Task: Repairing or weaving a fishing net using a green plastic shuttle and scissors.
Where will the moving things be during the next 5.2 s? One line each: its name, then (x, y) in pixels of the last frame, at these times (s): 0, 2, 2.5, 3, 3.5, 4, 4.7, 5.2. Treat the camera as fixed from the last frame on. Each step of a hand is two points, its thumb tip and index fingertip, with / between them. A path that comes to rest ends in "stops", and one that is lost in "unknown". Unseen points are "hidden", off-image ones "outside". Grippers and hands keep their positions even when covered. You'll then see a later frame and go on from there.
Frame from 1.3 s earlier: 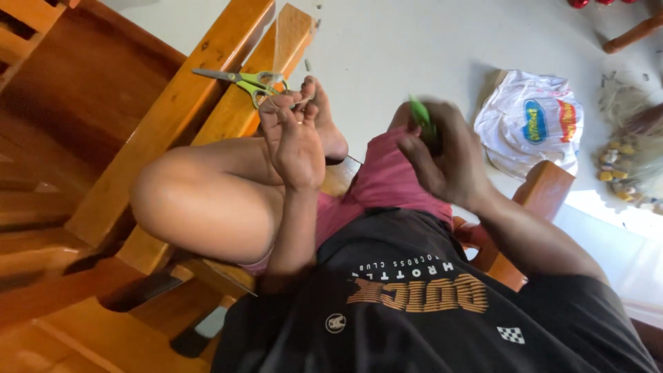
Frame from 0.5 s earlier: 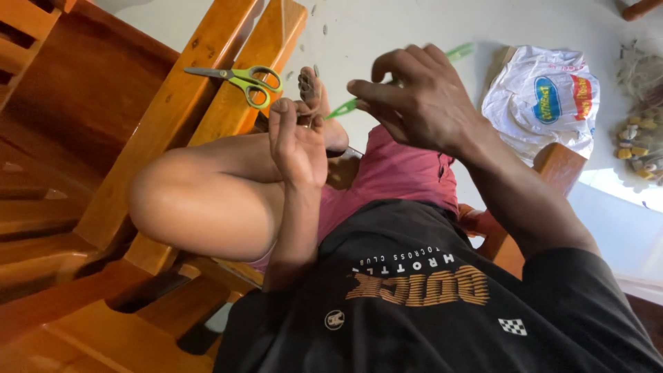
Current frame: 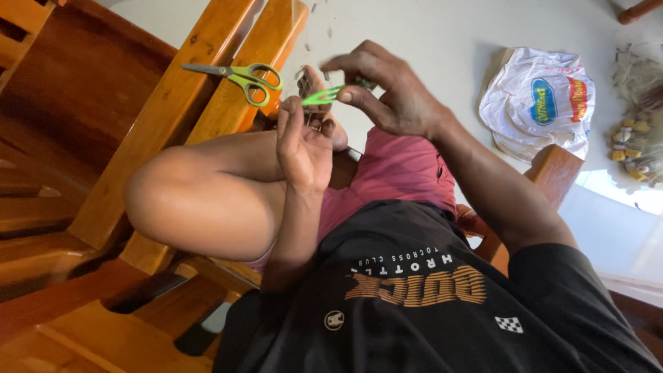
green plastic netting shuttle: (347, 90) hidden (376, 218) (402, 89) (358, 104) (414, 213) (432, 185) (420, 106)
clear fishing net line with sinkers: (309, 107) (323, 107) (309, 106) (310, 107) (316, 97) stops
left hand: (299, 105)/(301, 111) (346, 124)/(339, 120) (333, 116)/(320, 114) (321, 125)/(318, 116) (315, 123)/(321, 85) (313, 112)/(330, 98) (343, 117)/(329, 113) (347, 121)/(332, 115)
right hand: (343, 93)/(328, 68) outside/(375, 22) (385, 262)/(352, 216) (376, 94)/(381, 83) (359, 127)/(349, 82) (405, 197)/(399, 197) (398, 189)/(386, 183) (409, 118)/(401, 92)

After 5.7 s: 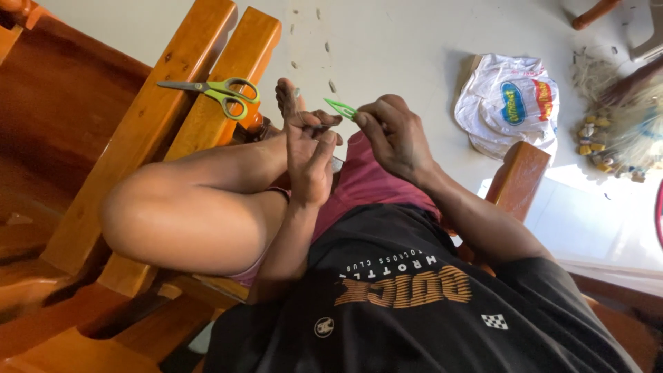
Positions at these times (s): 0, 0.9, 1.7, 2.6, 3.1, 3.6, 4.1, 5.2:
green plastic netting shuttle: (357, 115) (639, 207) (354, 115) (397, 141) (380, 208) (392, 218) (406, 194) (344, 111)
clear fishing net line with sinkers: (299, 110) (282, 111) (287, 111) (284, 109) (294, 115) (293, 116) (295, 115) (285, 116)
left hand: (332, 133)/(316, 121) (330, 123)/(299, 123) (299, 131)/(299, 117) (305, 121)/(299, 123) (313, 128)/(304, 126) (318, 120)/(312, 120) (329, 131)/(308, 127) (295, 124)/(288, 96)
right hand: (361, 115)/(356, 113) outside (351, 118)/(347, 108) (386, 152)/(386, 136) (381, 212)/(366, 204) (380, 222)/(364, 219) (395, 201)/(380, 202) (336, 110)/(336, 103)

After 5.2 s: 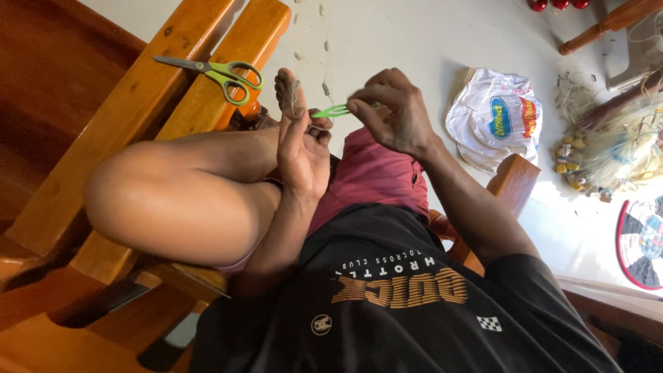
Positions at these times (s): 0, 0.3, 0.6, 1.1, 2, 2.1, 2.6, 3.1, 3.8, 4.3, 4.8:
green plastic netting shuttle: (357, 107) (322, 109) (392, 44) (407, 72) (398, 222) (397, 216) (399, 81) (393, 67) (353, 100) (474, 234) (637, 297)
clear fishing net line with sinkers: (295, 106) (299, 99) (299, 102) (289, 104) (287, 98) (287, 97) (287, 95) (289, 100) (312, 98) (287, 96) (294, 101)
left hand: (306, 115)/(299, 85) (313, 115)/(290, 75) (311, 107)/(310, 93) (302, 111)/(300, 113) (316, 111)/(298, 123) (301, 111)/(287, 115) (305, 107)/(293, 115) (313, 115)/(303, 115) (324, 110)/(293, 68) (302, 104)/(285, 95) (333, 110)/(298, 100)
right hand: (350, 105)/(349, 98) (319, 120)/(309, 91) (375, 58)/(367, 40) (411, 61)/(429, 74) (400, 224)/(370, 218) (395, 218)/(367, 208) (371, 94)/(367, 76) (361, 86)/(365, 74) (339, 140)/(327, 102) (412, 225)/(399, 223) (567, 257)/(596, 265)

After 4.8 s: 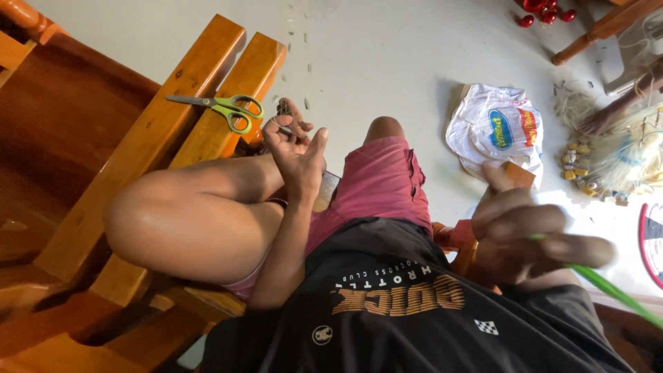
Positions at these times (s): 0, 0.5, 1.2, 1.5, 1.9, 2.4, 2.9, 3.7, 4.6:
green plastic netting shuttle: (590, 275) (385, 112) (332, 125) (419, 116) (380, 156) (352, 99) (333, 81) (318, 121) (375, 119)
clear fishing net line with sinkers: (287, 125) (284, 118) (288, 120) (294, 126) (302, 134) (303, 130) (303, 128) hidden (290, 125)
left hand: (323, 131)/(291, 124) (295, 126)/(293, 130) (298, 127)/(295, 126) (329, 138)/(305, 127) (331, 142)/(310, 131) (334, 144)/(315, 134) (333, 142)/(315, 135) (330, 137)/(289, 104) (303, 132)/(302, 139)
right hand: (528, 244)/(553, 249) (367, 118)/(354, 117) (330, 129)/(312, 117) (381, 124)/(369, 112) (363, 168)/(377, 163) (329, 107)/(316, 105) (304, 82)/(292, 86) (316, 127)/(308, 139) (350, 125)/(356, 116)

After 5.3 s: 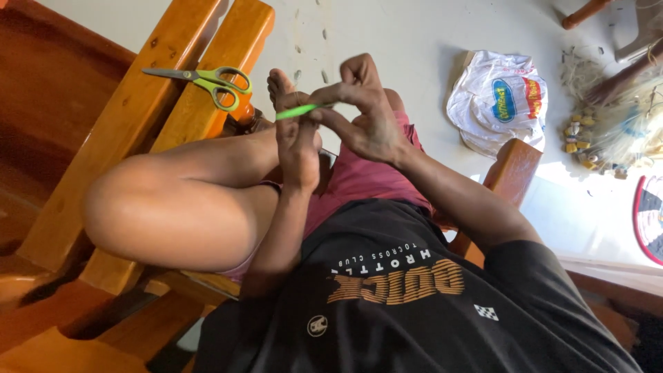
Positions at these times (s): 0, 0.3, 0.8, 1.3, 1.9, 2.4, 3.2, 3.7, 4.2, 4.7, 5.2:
green plastic netting shuttle: (319, 106) (442, 56) (410, 122) (385, 213) (376, 213) (364, 139) (357, 103) (354, 111) (395, 118) (406, 198) (371, 207)
clear fishing net line with sinkers: (293, 95) (286, 94) (282, 100) (293, 105) (278, 101) (279, 99) (301, 105) (302, 104) (292, 108) (291, 103) (295, 112)
left hand: (312, 110)/(310, 93) (295, 101)/(302, 103) (297, 109)/(295, 108) (322, 111)/(306, 111) (307, 113)/(301, 108) (296, 107)/(295, 113) (306, 109)/(282, 75) (313, 108)/(317, 115) (302, 111)/(319, 118) (315, 110)/(308, 119) (329, 126)/(310, 118)
right hand: (313, 116)/(309, 99) (416, 73)/(392, 88) (404, 129)/(424, 114) (373, 212)/(356, 207) (363, 214)/(348, 203) (359, 142)/(358, 126) (347, 108)/(347, 94) (357, 103)/(338, 102) (387, 131)/(396, 120) (387, 201)/(373, 192) (365, 214)/(341, 193)

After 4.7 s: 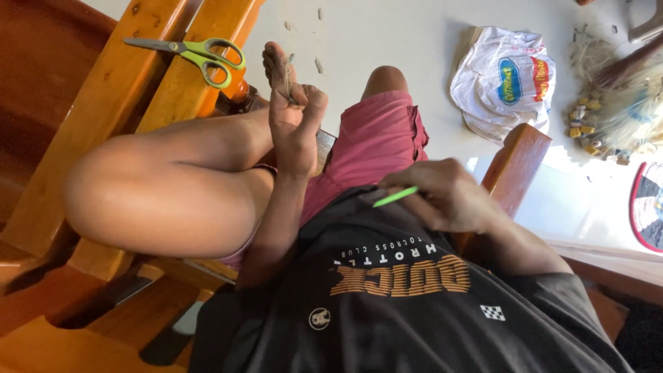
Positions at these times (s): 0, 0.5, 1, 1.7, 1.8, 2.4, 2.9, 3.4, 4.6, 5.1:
green plastic netting shuttle: (412, 191) (375, 201) (387, 48) (337, 95) (328, 106) (421, 123) (416, 205) (330, 85) (506, 157) (438, 156)
green-handled scissors: (192, 50) (192, 50) (192, 50) (192, 50) (192, 50) (192, 50) (192, 50) (192, 50) (519, 129) (422, 113)
clear fishing net line with sinkers: (289, 83) (293, 93) (274, 81) (304, 80) (309, 73) (334, 78) (352, 72) hidden (348, 73) (333, 75)
left hand: (315, 92)/(307, 101) (331, 109)/(309, 101) (286, 92)/(293, 100) (297, 85)/(289, 47) (303, 85)/(312, 91) (312, 92)/(321, 99) (362, 89)/(343, 99) (393, 111)/(390, 126) (351, 96)/(336, 99) (353, 75)/(338, 79)
right hand: (392, 193)/(377, 184) (369, 209)/(344, 185) (334, 77)/(349, 56) (325, 130)/(315, 98) (332, 120)/(314, 102) (406, 134)/(406, 115) (394, 195)/(383, 185) (327, 92)/(326, 73) (480, 132)/(516, 114) (421, 135)/(432, 96)

